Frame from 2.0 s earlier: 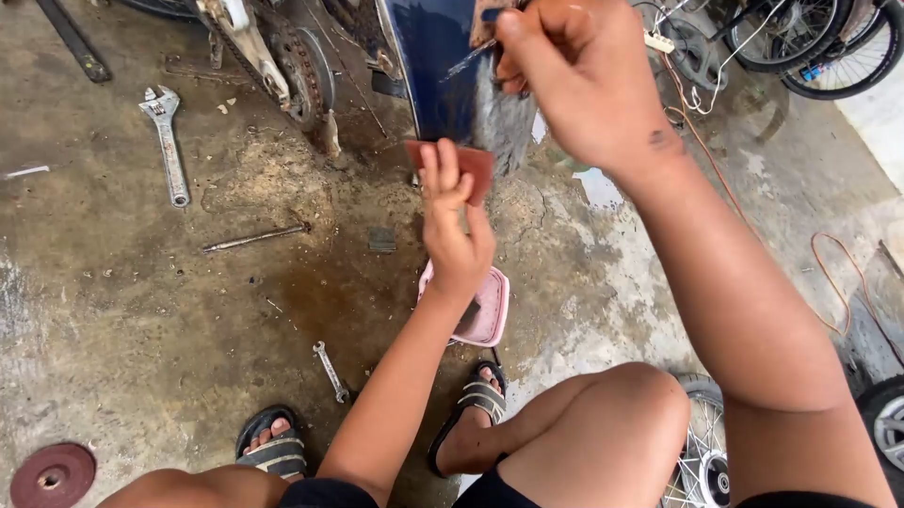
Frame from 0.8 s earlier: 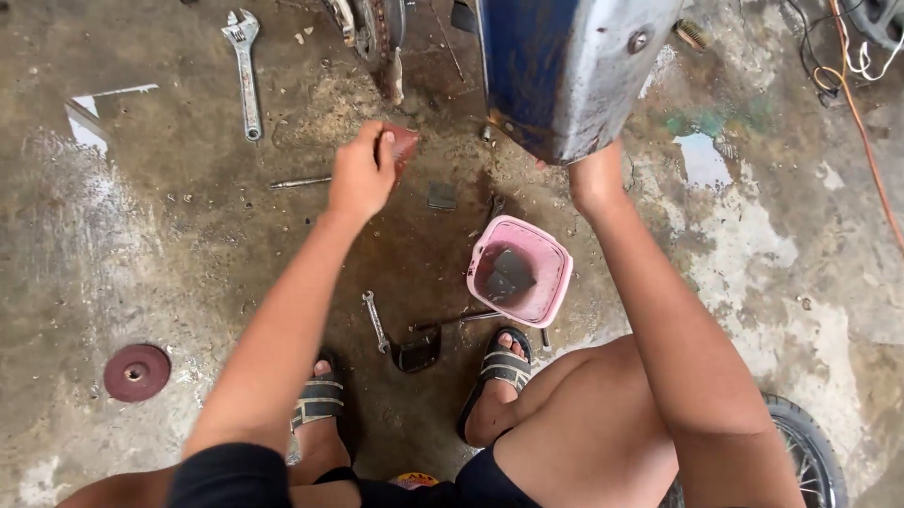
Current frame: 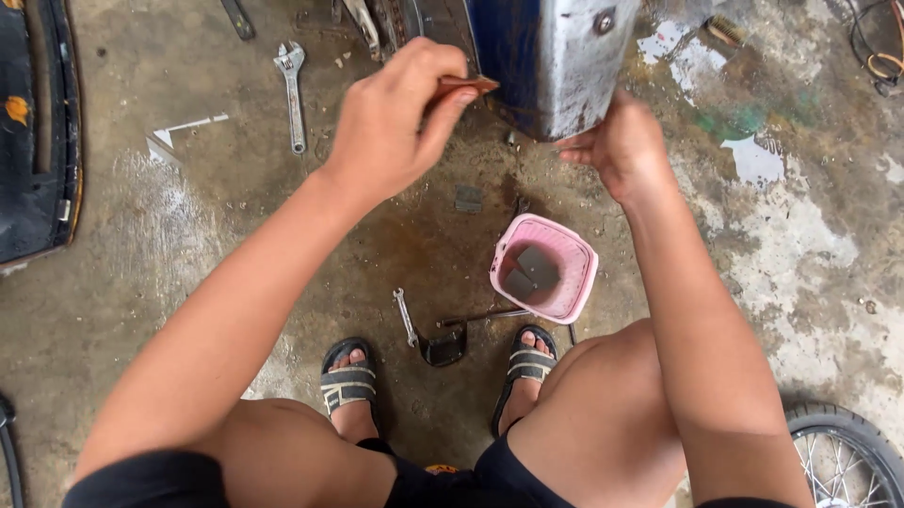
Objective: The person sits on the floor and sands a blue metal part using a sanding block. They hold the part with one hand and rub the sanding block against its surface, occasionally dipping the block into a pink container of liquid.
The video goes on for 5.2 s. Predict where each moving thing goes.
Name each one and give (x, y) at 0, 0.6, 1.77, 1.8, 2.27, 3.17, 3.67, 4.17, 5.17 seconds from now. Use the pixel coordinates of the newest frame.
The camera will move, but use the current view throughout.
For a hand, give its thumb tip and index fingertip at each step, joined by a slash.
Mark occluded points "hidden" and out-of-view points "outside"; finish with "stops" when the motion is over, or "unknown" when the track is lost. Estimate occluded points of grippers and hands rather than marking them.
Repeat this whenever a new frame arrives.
reddish-brown folded sandpaper: (466, 86) (492, 95) (530, 112) (530, 114) (525, 118) (536, 107) (554, 117) (535, 115) (513, 100)
left hand: (465, 87)/(456, 76) (511, 111)/(478, 84) (535, 114)/(502, 101) (541, 117)/(507, 105) (542, 132)/(507, 110) (548, 132)/(513, 90) (553, 130)/(510, 95) (550, 132)/(506, 99) (521, 120)/(482, 92)
right hand: (612, 83)/(572, 91) (660, 12)/outside (649, 24)/(624, 10) (648, 27)/(619, 22) (650, 26)/(617, 18) (649, 21)/(627, 4) (648, 26)/outside (655, 16)/(634, 23) (654, 12)/(628, 0)

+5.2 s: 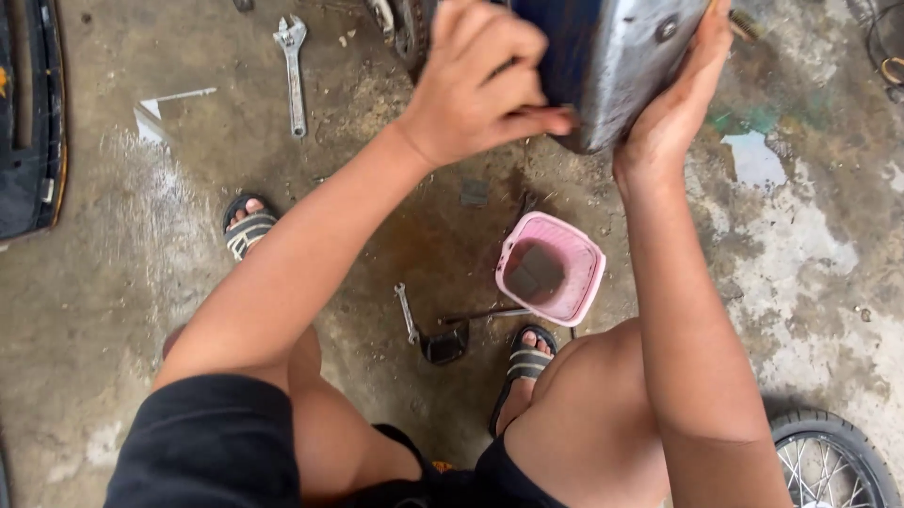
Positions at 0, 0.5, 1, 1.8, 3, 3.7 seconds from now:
reddish-brown folded sandpaper: (554, 113) (582, 125) (540, 113) (584, 126) (542, 95) (548, 124)
left hand: (563, 137)/(519, 101) (589, 138)/(542, 110) (568, 132)/(519, 104) (589, 140)/(539, 113) (554, 115)/(511, 88) (570, 149)/(522, 116)
right hand: (713, 22)/(682, 6) (710, 24)/(675, 8) (714, 21)/outside (712, 31)/(680, 11) (709, 38)/outside (713, 37)/(668, 2)

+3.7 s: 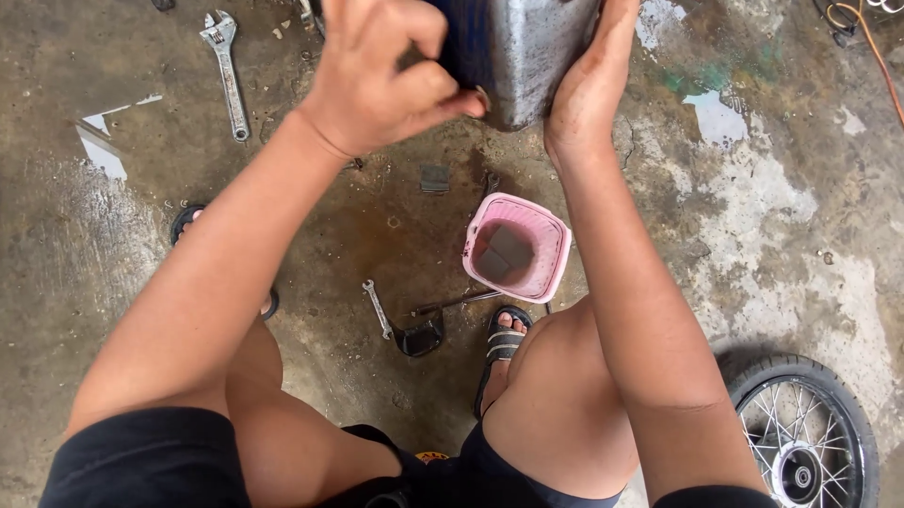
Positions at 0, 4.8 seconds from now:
reddish-brown folded sandpaper: (475, 97) (509, 106)
left hand: (500, 123)/(446, 91) (518, 118)/(464, 82)

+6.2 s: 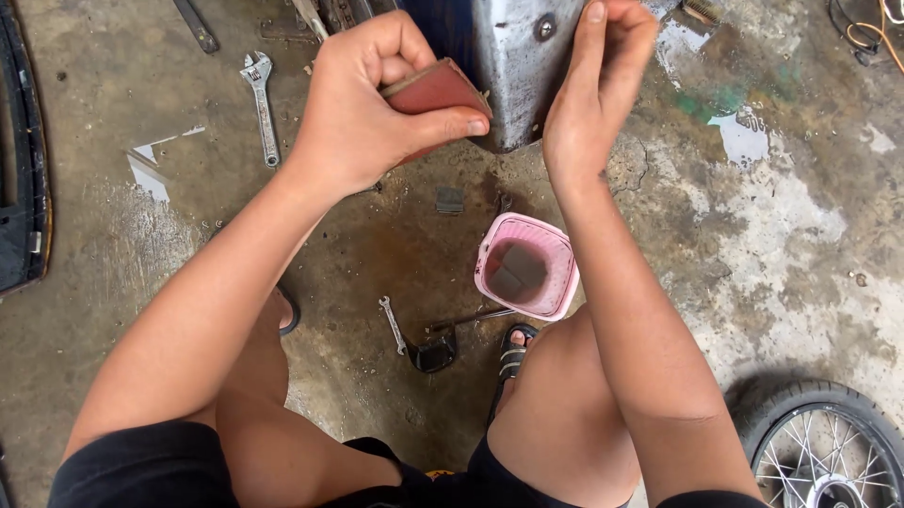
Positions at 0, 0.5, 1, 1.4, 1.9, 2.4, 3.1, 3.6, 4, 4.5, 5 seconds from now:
reddish-brown folded sandpaper: (438, 96) (458, 124) (471, 123) (472, 139) (465, 136) (450, 121) (463, 117) (467, 123) (475, 130) (490, 129) (504, 142)
left hand: (492, 120)/(418, 91) (505, 160)/(465, 129) (463, 121)/(463, 109) (452, 138)/(485, 129) (451, 166)/(483, 125) (464, 143)/(469, 102) (481, 127)/(470, 112) (451, 100)/(445, 113) (467, 120)/(444, 122) (500, 117)/(458, 118) (496, 113)/(476, 124)
right hand: (601, 17)/(596, 12) (470, 116)/(475, 121) (499, 121)/(516, 92) (494, 106)/(557, 153) (501, 130)/(504, 120) (492, 147)/(461, 141) (495, 119)/(498, 108) (632, 21)/outside (602, 7)/outside (599, 6)/outside (608, 18)/outside

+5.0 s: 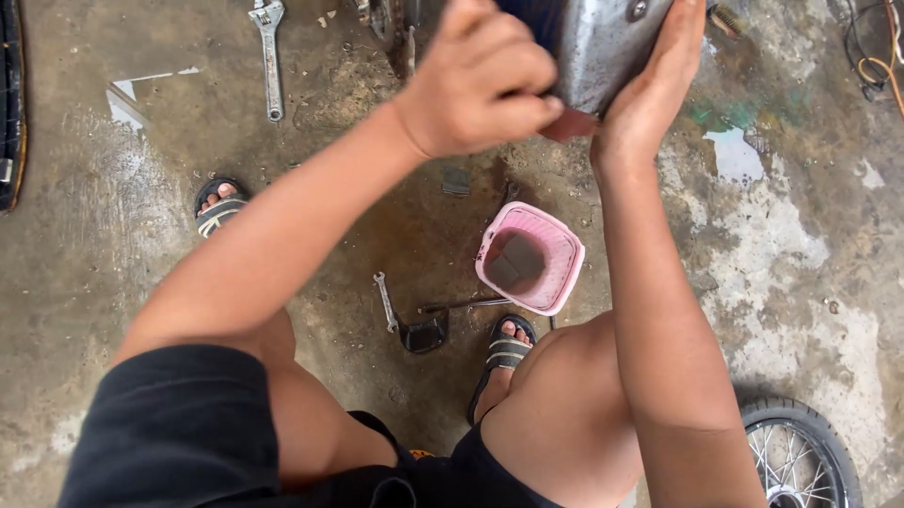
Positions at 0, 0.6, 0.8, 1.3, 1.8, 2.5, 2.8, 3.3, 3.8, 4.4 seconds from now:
reddish-brown folded sandpaper: (568, 123) (588, 113) (590, 134) (581, 124) (588, 129) (497, 88) (509, 93) (546, 127) (535, 110) (507, 89)
left hand: (566, 90)/(539, 99) (584, 81)/(547, 95) (582, 81)/(549, 103) (568, 76)/(536, 93) (582, 85)/(554, 104) (500, 59)/(460, 64) (512, 58)/(468, 70) (530, 84)/(498, 82) (534, 89)/(502, 85) (525, 79)/(470, 71)
right hand: (690, 2)/outside (681, 35)/outside (682, 38)/outside outside (691, 6)/outside (687, 16)/outside (686, 26)/outside (682, 27)/outside (686, 26)/(658, 18) (676, 33)/(660, 8)

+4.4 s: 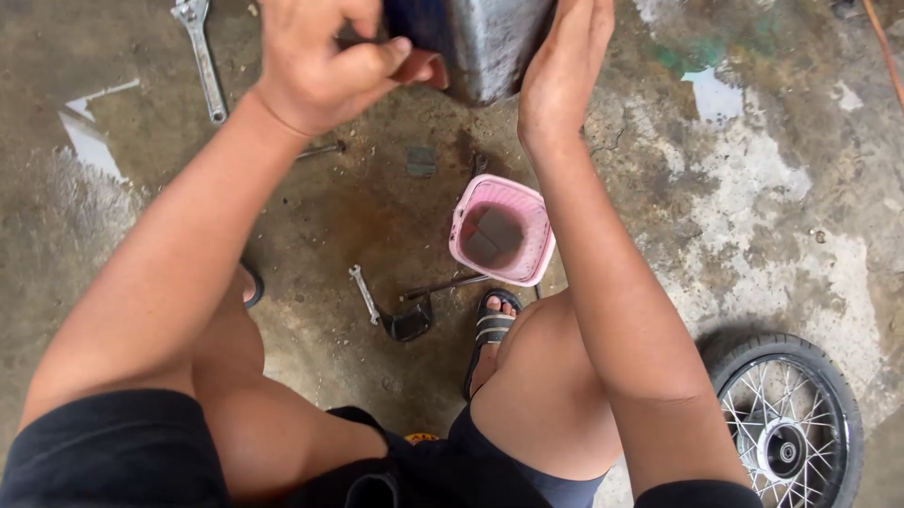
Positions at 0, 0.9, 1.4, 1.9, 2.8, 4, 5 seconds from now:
reddish-brown folded sandpaper: (422, 68) (492, 111) (427, 74) (487, 106) (448, 67) (413, 49) (416, 52)
left hand: (440, 53)/(377, 54) (481, 68)/(444, 90) (445, 62)/(403, 61) (475, 65)/(437, 78) (450, 48)/(402, 52) (429, 47)/(383, 37) (439, 38)/(379, 42)

